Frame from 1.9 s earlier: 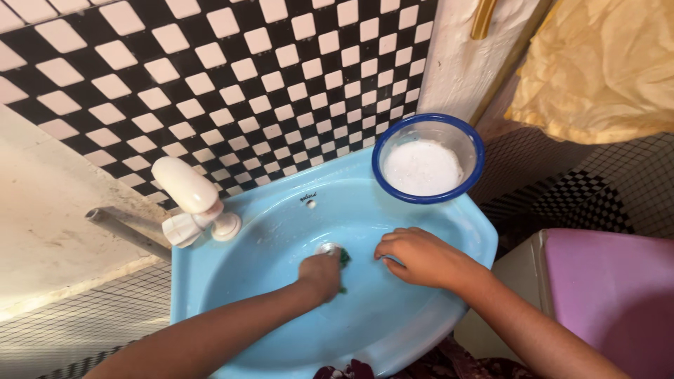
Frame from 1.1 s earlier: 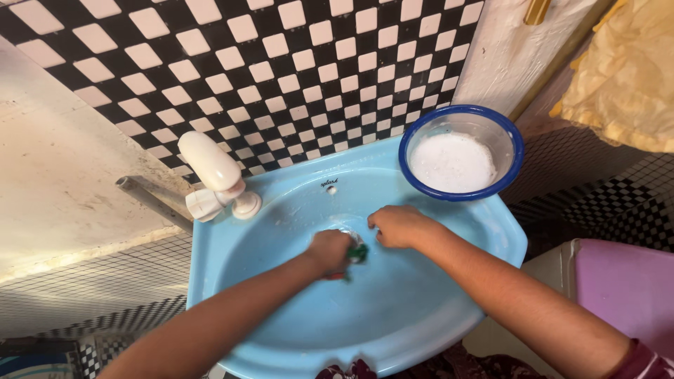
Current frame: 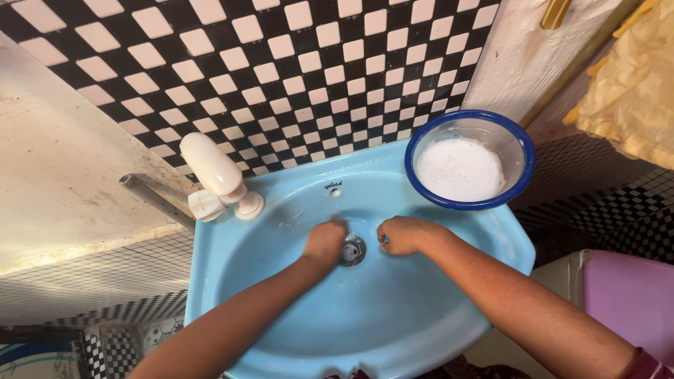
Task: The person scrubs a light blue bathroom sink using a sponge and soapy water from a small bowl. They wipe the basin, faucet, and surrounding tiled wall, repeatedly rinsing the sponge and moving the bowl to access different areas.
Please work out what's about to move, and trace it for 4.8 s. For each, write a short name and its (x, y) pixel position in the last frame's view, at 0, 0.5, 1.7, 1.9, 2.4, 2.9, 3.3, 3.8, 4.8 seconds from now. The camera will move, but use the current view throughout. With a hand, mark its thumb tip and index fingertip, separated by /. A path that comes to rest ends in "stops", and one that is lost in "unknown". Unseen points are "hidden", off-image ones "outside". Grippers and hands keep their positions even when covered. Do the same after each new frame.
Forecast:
green and red scrubbing sponge: (345, 247) (334, 245) (401, 284) (414, 292) (287, 220) (276, 215) (268, 225) (251, 254) (252, 240)
left hand: (340, 241)/(343, 234) (341, 248)/(346, 242) (356, 315)/(354, 313) (411, 300)/(411, 280) (307, 228)/(320, 215) (289, 225)/(306, 212) (278, 241)/(281, 235) (276, 247)/(277, 239) (283, 244)/(282, 240)
right hand: (384, 249)/(384, 241) (386, 249)/(383, 243) (399, 232)/(382, 227) (402, 233)/(384, 228) (399, 238)/(384, 236) (395, 241)/(388, 238) (394, 242)/(386, 239) (378, 253)/(369, 246) (335, 246)/(312, 222)

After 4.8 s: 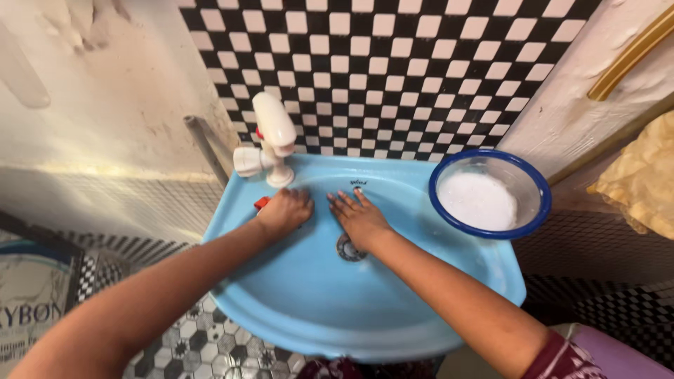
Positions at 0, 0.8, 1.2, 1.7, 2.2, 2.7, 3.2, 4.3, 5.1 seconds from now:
green and red scrubbing sponge: (274, 206) (304, 181) (257, 237) (337, 289) (270, 229) (302, 259) (291, 257) (274, 272) (253, 257)
left hand: (299, 220)/(299, 216) (322, 200)/(336, 191) (284, 246)/(286, 223) (340, 304)/(341, 280) (288, 234)/(293, 231) (297, 259)/(296, 254) (244, 204)/(244, 182) (219, 204)/(222, 188) (220, 206)/(221, 190)
right hand: (347, 236)/(332, 208) (370, 241)/(357, 218) (374, 251)/(371, 239) (367, 231)/(359, 220) (358, 243)/(352, 234) (350, 244)/(342, 238) (294, 270)/(284, 248) (282, 269)/(263, 258) (258, 255)/(238, 249)

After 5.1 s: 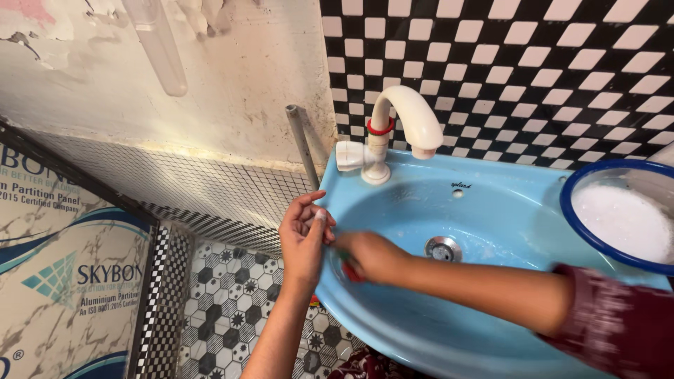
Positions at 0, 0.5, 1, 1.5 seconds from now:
green and red scrubbing sponge: (348, 263) (349, 273) (362, 283) (351, 256)

